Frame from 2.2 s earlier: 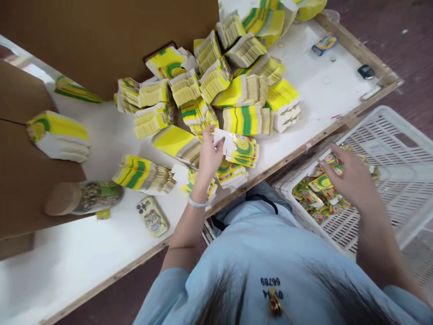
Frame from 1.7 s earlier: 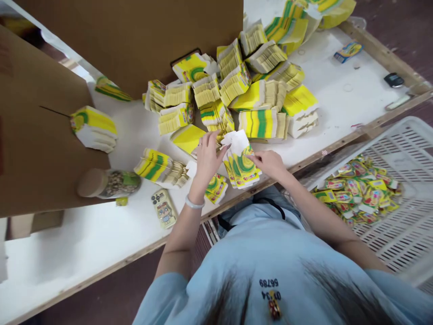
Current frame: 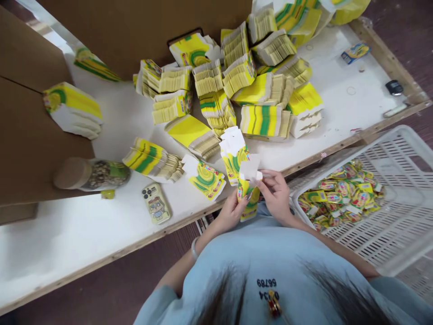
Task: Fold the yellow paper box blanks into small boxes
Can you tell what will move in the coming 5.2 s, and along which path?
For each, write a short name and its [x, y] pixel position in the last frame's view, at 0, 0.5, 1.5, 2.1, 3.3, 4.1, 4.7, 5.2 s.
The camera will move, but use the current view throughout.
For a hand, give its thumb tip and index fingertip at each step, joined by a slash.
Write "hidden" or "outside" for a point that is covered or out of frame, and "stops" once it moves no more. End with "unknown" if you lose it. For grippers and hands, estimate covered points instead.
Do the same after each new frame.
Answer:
yellow paper box: [248, 187] [244, 189] [300, 170] hidden hidden hidden hidden hidden
yellow paper box: hidden hidden [238, 154] [240, 155] [253, 160] [240, 164] [248, 179] [245, 185]
left hand: [249, 196]/[249, 181] [235, 185]/[238, 175] [231, 145]/[227, 139] [221, 159]/[224, 155] [250, 185]/[248, 160] [251, 176]/[253, 180] [244, 181]/[243, 172] [239, 174]/[246, 168]
right hand: [256, 182]/[260, 175] [249, 177]/[246, 177] [306, 161]/[301, 159] [241, 158]/[256, 160] [244, 167]/[245, 144] [249, 162]/[239, 159] [252, 170]/[250, 172] [246, 186]/[243, 170]

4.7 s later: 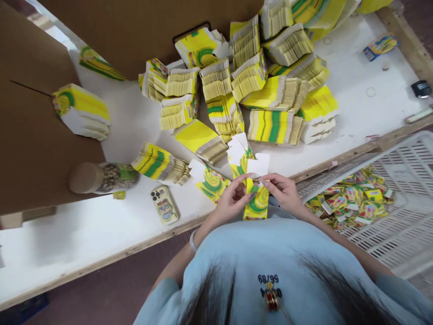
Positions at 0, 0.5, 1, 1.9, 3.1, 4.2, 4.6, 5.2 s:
yellow paper box: hidden hidden [243, 158] [247, 168] [248, 176] [253, 198] [256, 200] [304, 204]
left hand: [253, 193]/[252, 181] [249, 187]/[254, 178] [243, 182]/[249, 171] [236, 164]/[224, 160] [250, 181]/[249, 186] [246, 186]/[251, 174] [246, 190]/[254, 176] [238, 163]/[229, 173]
right hand: [261, 183]/[258, 183] [256, 199]/[252, 181] [259, 196]/[247, 180] [245, 171]/[249, 153] [258, 166]/[260, 159] [254, 198]/[248, 179] [261, 197]/[248, 186] [360, 175]/[378, 162]

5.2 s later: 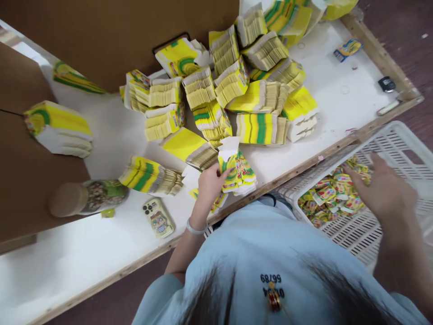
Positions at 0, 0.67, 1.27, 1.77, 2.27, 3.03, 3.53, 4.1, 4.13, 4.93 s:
yellow paper box: [289, 204] [358, 204] stops
yellow paper box: [233, 162] [256, 178] [243, 177] [252, 199] [253, 198] [255, 199] [335, 185] hidden hidden hidden
yellow paper box: hidden hidden hidden [232, 164] [232, 164] [232, 164] [232, 164] [234, 165] [233, 165] [246, 174]
left hand: [230, 168]/[222, 179] [256, 202]/[243, 160] [247, 187]/[251, 183] [252, 201]/[247, 184] [242, 193]/[247, 180] [247, 195]/[250, 185] [227, 166]/[217, 172] [231, 169]/[222, 180] [232, 170]/[224, 182] [249, 189]/[247, 176]
right hand: [344, 168]/[358, 154] [258, 176]/[245, 163] [249, 171]/[254, 157] [252, 189]/[262, 176] [258, 189]/[255, 183] [257, 199]/[247, 180] [332, 175]/[329, 169] [256, 163]/[255, 148] [251, 164]/[251, 147] [251, 174]/[249, 155]

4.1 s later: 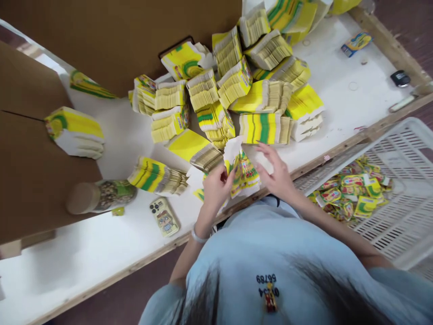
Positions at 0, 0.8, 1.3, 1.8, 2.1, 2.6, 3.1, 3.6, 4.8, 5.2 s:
yellow paper box: [235, 164] [247, 174] [250, 190] [250, 202] [250, 199] [312, 184] hidden hidden hidden hidden
yellow paper box: hidden [236, 160] [236, 160] [236, 160] [236, 160] [236, 160] [249, 175] [259, 179] [254, 205] [253, 200]
left hand: [235, 170]/[227, 181] [251, 188]/[249, 176] [247, 192]/[237, 174] [238, 189]/[248, 184] [242, 188]/[244, 178] [234, 168]/[218, 161] [247, 183]/[235, 162] [258, 198]/[253, 162] [240, 190]/[249, 180] [247, 192]/[247, 179]
right hand: [254, 164]/[254, 147] [253, 174]/[251, 154] [254, 186]/[255, 176] [253, 207]/[246, 191] [250, 200]/[242, 178] [313, 173]/[307, 167] [263, 164]/[260, 153] [257, 178]/[244, 166] [255, 210]/[248, 190] [253, 201]/[248, 182]

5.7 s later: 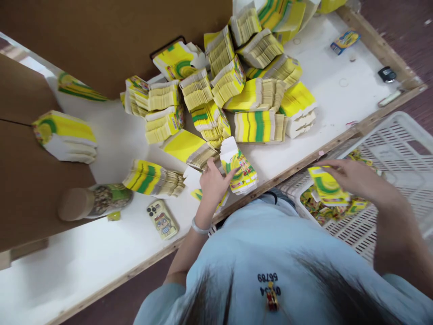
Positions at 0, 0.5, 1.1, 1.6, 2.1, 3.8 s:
yellow paper box: [237, 164] [246, 171] [255, 173] [251, 186] [254, 173] [243, 203]
left hand: [235, 168]/[215, 160] [248, 181]/[239, 167] [253, 195]/[251, 168] [251, 194]/[256, 183] [242, 189]/[244, 171] [230, 190]/[240, 181]
right hand: [314, 169]/[312, 167] [259, 165]/[257, 153] [254, 173]/[245, 173] [253, 177]/[264, 168] unknown

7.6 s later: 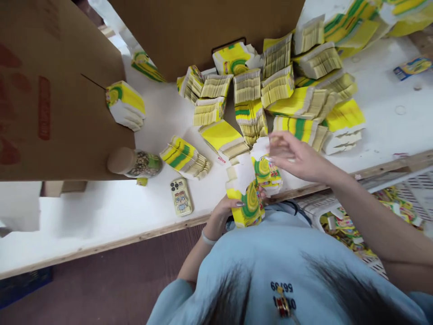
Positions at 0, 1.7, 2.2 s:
right hand: [262, 170]/[258, 157] [250, 172]/[230, 156] [254, 191]/[248, 189]

